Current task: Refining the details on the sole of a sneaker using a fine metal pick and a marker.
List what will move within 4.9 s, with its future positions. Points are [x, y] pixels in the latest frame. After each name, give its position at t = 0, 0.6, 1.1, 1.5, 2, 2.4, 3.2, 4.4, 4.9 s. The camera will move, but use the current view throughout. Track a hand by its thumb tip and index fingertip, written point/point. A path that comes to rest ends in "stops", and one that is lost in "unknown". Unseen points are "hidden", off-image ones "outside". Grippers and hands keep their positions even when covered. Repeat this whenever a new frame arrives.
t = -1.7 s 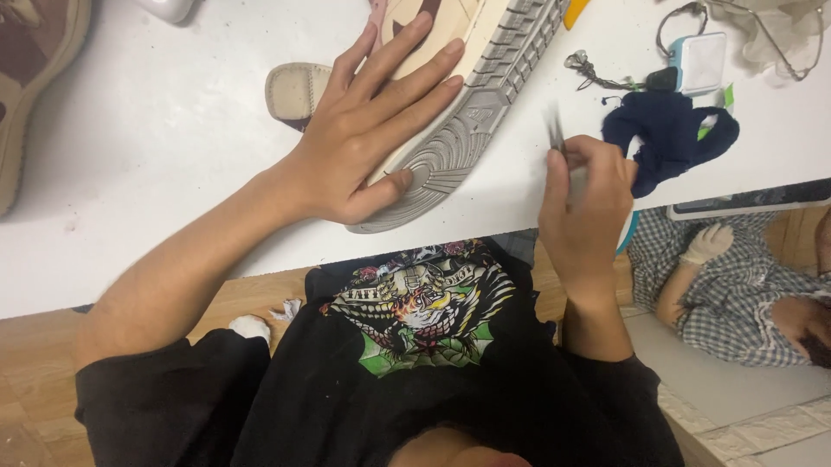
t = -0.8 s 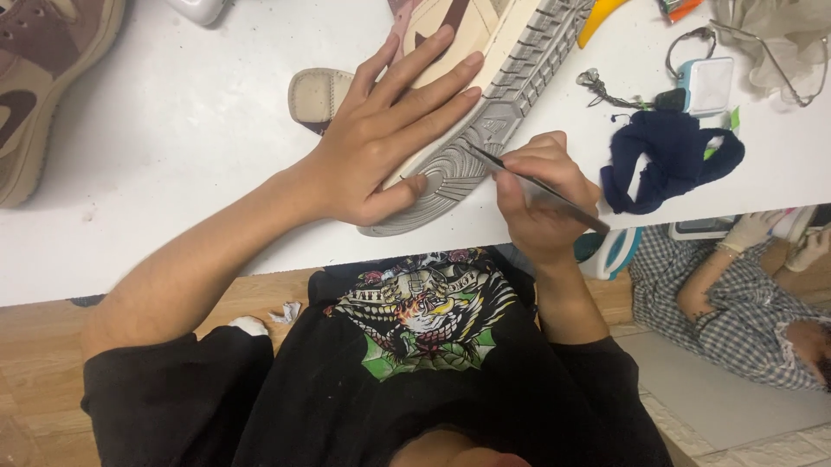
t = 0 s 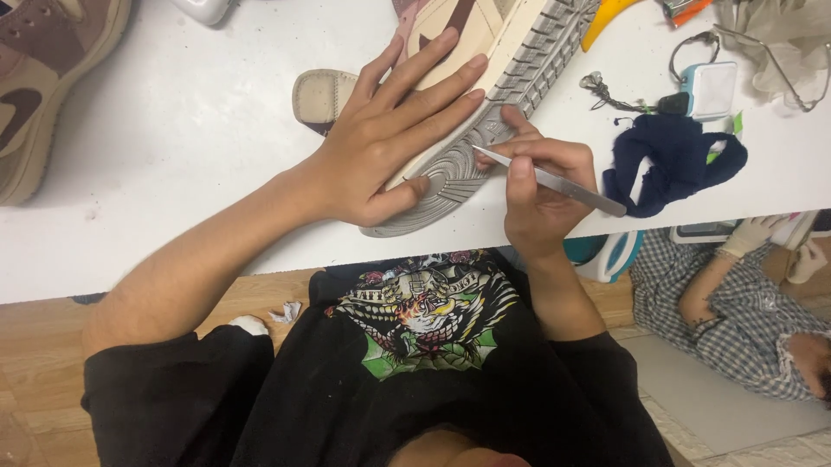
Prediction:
metal tweezers: [553, 182] [549, 190] [538, 218] [523, 233] [526, 238] [535, 219] [524, 238] [543, 199] [545, 194]
right hand: [520, 157]/[521, 148] [519, 162]/[509, 157] [516, 187]/[508, 181] [511, 195]/[483, 196] [510, 195]/[488, 206] [516, 178]/[494, 190] [509, 193]/[490, 206] [524, 158]/[501, 172] [517, 152]/[495, 166]

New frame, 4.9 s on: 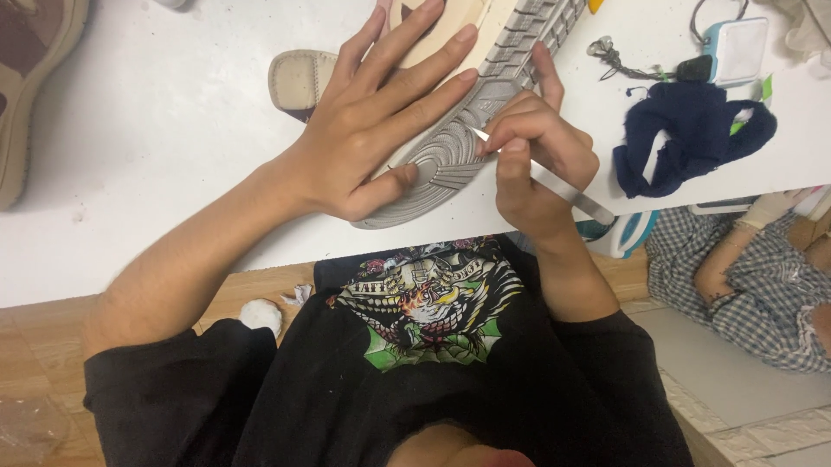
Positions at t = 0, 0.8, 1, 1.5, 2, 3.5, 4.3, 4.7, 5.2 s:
metal tweezers: [545, 178] [528, 223] [534, 218] [540, 209] [552, 182] [549, 138] [561, 127] stops
right hand: [513, 133]/[491, 149] [509, 179]/[490, 193] [511, 172]/[492, 189] [512, 163]/[493, 188] [512, 143]/[506, 149] [495, 152]/[502, 156] [517, 137]/[513, 144] [518, 132]/[516, 143] [513, 140]/[509, 151]

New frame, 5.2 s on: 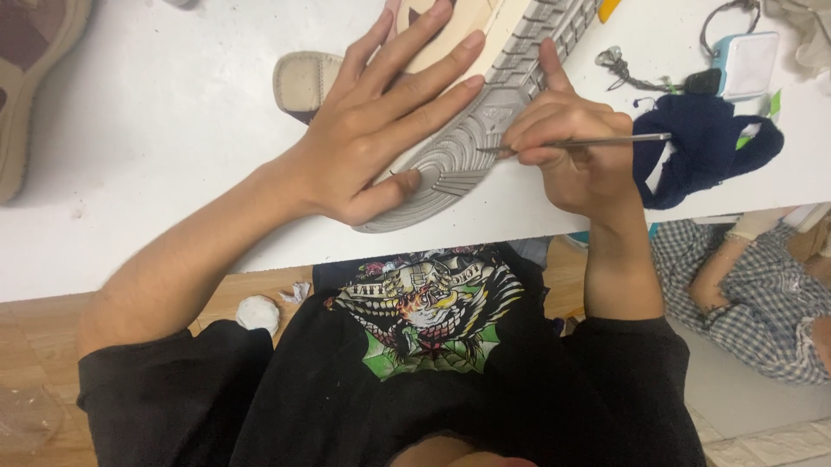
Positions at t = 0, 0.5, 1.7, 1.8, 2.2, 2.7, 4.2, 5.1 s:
metal tweezers: [578, 143] [573, 147] [660, 139] [577, 149] [553, 171] [553, 171] hidden hidden
thin green micro swab: hidden hidden hidden hidden hidden [732, 72] [478, 141] [473, 132]
right hand: [521, 151]/[516, 160] [510, 154]/[515, 172] [585, 144]/[605, 175] [538, 166]/[573, 185] [677, 84]/[688, 83] [704, 67]/[713, 69] [483, 134]/[489, 140] [477, 130]/[482, 140]

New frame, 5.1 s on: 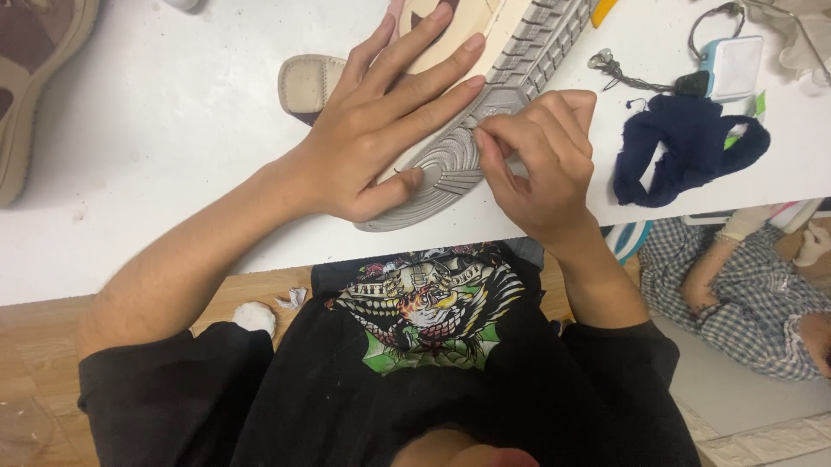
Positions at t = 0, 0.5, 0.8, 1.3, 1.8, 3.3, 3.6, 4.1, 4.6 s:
right hand: [479, 124]/[484, 133] [482, 132]/[484, 140] [485, 141]/[487, 149] [484, 164]/[485, 169] [482, 159]/[488, 163] [480, 146]/[484, 154] [482, 152]/[484, 160] [486, 161]/[481, 178] [480, 166]/[482, 168]

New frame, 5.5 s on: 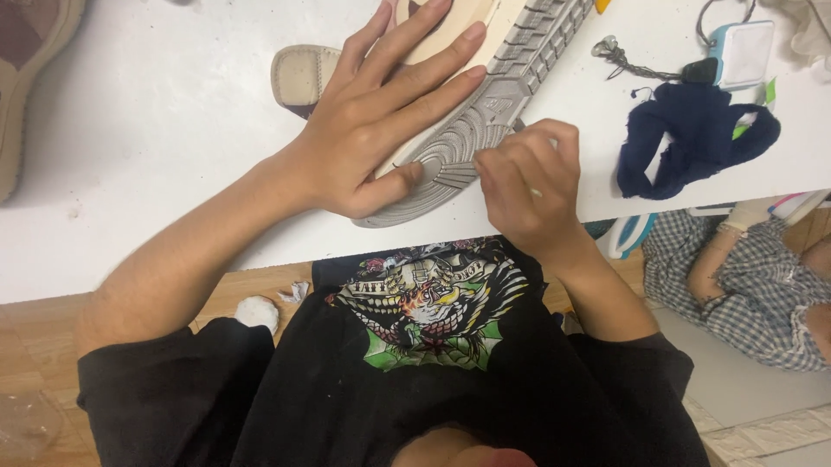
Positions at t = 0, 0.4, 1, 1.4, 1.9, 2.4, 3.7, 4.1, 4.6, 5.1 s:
cream and mauve sneaker with grey sole: [473, 78] [472, 79] [447, 81] [442, 74] [442, 72] [469, 36] [458, 64] [462, 47] [466, 29] [469, 35]
thin green micro swab: hidden hidden [536, 147] [573, 143] [610, 140] [602, 123] stops
left hand: [425, 157]/[481, 78] [421, 162]/[475, 71] [371, 138]/[421, 65] [357, 139]/[407, 47] [356, 149]/[420, 70] [364, 147]/[420, 69] [354, 136]/[428, 75] [354, 128]/[424, 86] [356, 120]/[427, 106] [365, 139]/[430, 106]
right hand: [479, 156]/[481, 166] [496, 165]/[498, 162] [551, 146]/[553, 146] [575, 143]/[572, 137] [599, 129]/[609, 120] [655, 101]/[659, 98] [772, 149]/[777, 128] [775, 143]/[752, 126] [763, 143]/[735, 129] [764, 151]/[738, 132]

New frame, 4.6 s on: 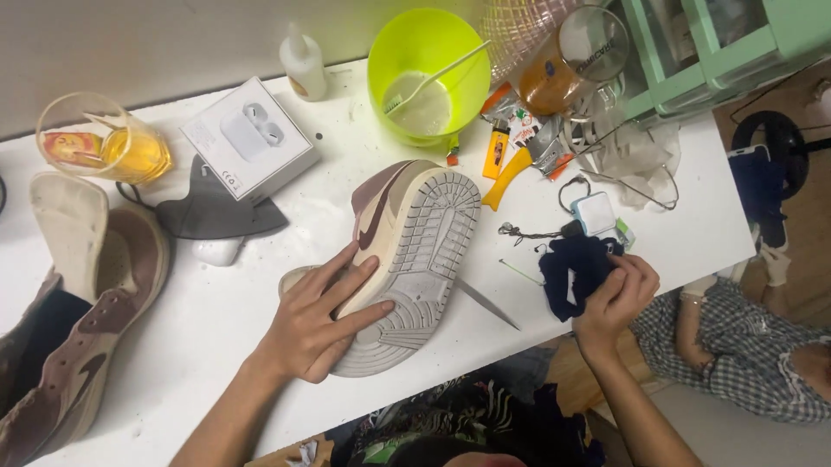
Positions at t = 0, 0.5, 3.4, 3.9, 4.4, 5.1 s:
left hand: [346, 333]/[391, 310] [354, 345]/[393, 311] [347, 331]/[388, 313] [349, 331]/[389, 312] [359, 322]/[390, 307] [378, 323]/[397, 292]
right hand: [626, 271]/[610, 261] [629, 277]/[612, 262] outside [514, 19]/outside [568, 138]/[593, 129] [491, 304]/[505, 291]

